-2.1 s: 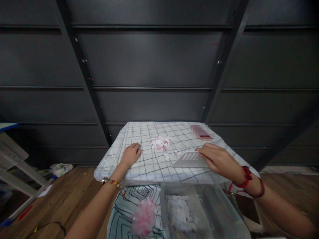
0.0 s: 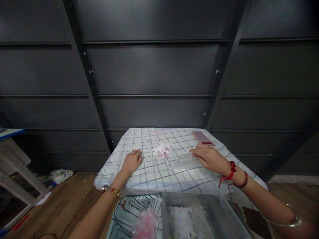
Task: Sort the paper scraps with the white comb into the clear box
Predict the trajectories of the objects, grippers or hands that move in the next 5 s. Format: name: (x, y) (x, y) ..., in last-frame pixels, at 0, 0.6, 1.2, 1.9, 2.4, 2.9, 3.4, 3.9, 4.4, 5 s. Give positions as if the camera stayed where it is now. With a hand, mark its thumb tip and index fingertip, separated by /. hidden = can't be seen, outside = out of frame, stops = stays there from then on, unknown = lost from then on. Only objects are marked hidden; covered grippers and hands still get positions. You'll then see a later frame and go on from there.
white plastic comb: (187, 161) (188, 161) (188, 160) (187, 155) (190, 161) (191, 162) (195, 162) (199, 165) (197, 176) (197, 174)
right hand: (194, 154)/(189, 156) (197, 154)/(192, 156) (196, 155)/(191, 154) (196, 152)/(191, 151) (198, 155)/(193, 156) (200, 156)/(195, 156) (204, 157)/(198, 156) (207, 159)/(200, 159) (205, 167)/(199, 168) (205, 166)/(200, 168)

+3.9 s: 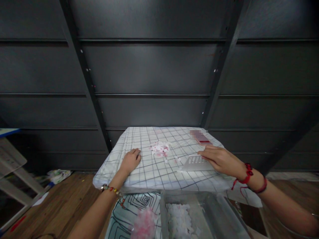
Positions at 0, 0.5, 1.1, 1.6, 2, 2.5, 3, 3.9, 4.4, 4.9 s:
white plastic comb: (196, 163) (195, 173) (195, 172) (190, 162) (190, 162) (188, 167) (176, 163) (167, 171) (180, 155) (180, 162)
right hand: (205, 156)/(198, 157) (202, 165)/(196, 166) (202, 164)/(197, 166) (197, 156)/(193, 158) (198, 157)/(193, 157) (196, 161)/(193, 163) (183, 160)/(179, 160) (176, 167)/(171, 167) (188, 153)/(185, 153) (188, 159)/(185, 160)

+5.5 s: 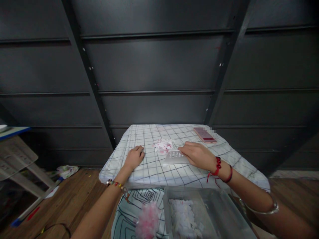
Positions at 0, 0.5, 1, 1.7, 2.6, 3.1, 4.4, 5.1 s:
white plastic comb: (175, 157) (180, 151) (180, 153) (177, 162) (193, 151) (191, 155) (177, 159) (181, 162)
right hand: (183, 153)/(179, 153) (188, 148)/(184, 148) (189, 150)/(184, 150) (186, 159)/(182, 161) (205, 148)/(203, 150) (200, 151)/(199, 155) (184, 154)/(181, 156) (191, 158)/(186, 160)

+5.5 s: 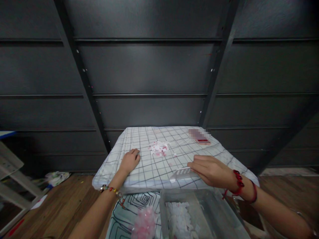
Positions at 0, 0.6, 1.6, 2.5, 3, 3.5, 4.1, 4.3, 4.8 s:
white plastic comb: (183, 174) (188, 153) (182, 153) (182, 155) (174, 160) (169, 164) (160, 174) (154, 181) (184, 150)
right hand: (194, 168)/(190, 170) (199, 151)/(195, 150) (192, 151)/(187, 151) (191, 153)/(187, 153) (187, 160)/(180, 159) (180, 164)/(174, 162) (173, 175)/(168, 177) (168, 180)/(163, 183) (191, 146)/(188, 146)

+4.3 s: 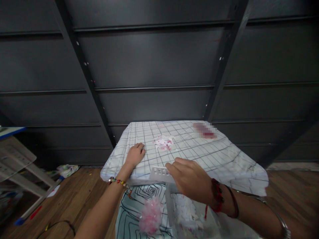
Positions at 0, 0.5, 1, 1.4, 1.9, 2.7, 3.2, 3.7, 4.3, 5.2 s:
white plastic comb: (161, 174) (189, 143) (187, 145) (188, 152) (196, 167) (181, 141) stops
right hand: (175, 172)/(170, 175) (197, 140)/(194, 140) (196, 141)/(192, 142) (195, 146)/(191, 149) (204, 161)/(202, 165) (188, 137)/(182, 136) (191, 139)/(183, 135) stops

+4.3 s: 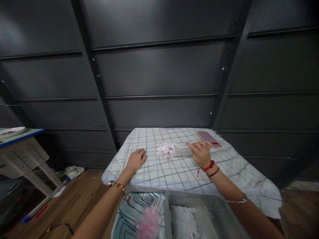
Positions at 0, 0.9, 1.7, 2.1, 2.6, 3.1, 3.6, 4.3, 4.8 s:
white plastic comb: (183, 151) (183, 150) (181, 153) (179, 153) (180, 154) (180, 154) (170, 150) (167, 155) (170, 156)
right hand: (194, 149)/(185, 145) (193, 149)/(185, 144) (191, 150)/(184, 147) (190, 150)/(184, 147) (190, 150)/(184, 147) (191, 148)/(185, 147) (176, 146)/(171, 145) (175, 150)/(171, 150) (184, 152)/(175, 150)

